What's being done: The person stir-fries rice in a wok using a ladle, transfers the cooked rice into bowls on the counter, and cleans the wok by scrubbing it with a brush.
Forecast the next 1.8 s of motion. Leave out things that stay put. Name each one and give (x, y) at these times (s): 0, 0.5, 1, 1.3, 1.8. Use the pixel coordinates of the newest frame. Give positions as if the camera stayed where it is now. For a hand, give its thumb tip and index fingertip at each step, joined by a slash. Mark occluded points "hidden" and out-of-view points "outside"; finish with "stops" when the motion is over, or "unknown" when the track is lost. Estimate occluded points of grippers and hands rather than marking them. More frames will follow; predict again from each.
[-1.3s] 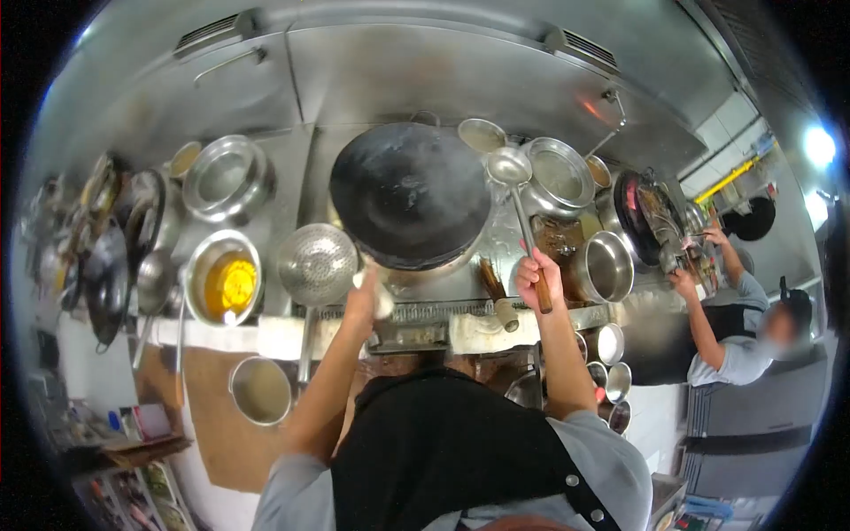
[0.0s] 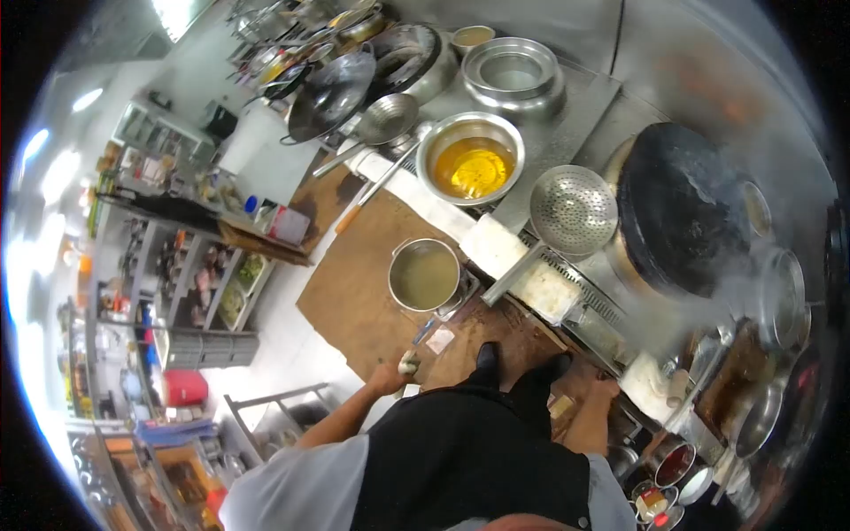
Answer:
white cloth: (408, 364) (368, 424) (375, 434) (389, 468) (416, 494)
left hand: (416, 379)/(408, 364) (379, 430)/(372, 428) (387, 441)/(379, 439) (402, 474)/(396, 472) (426, 498)/(419, 498)

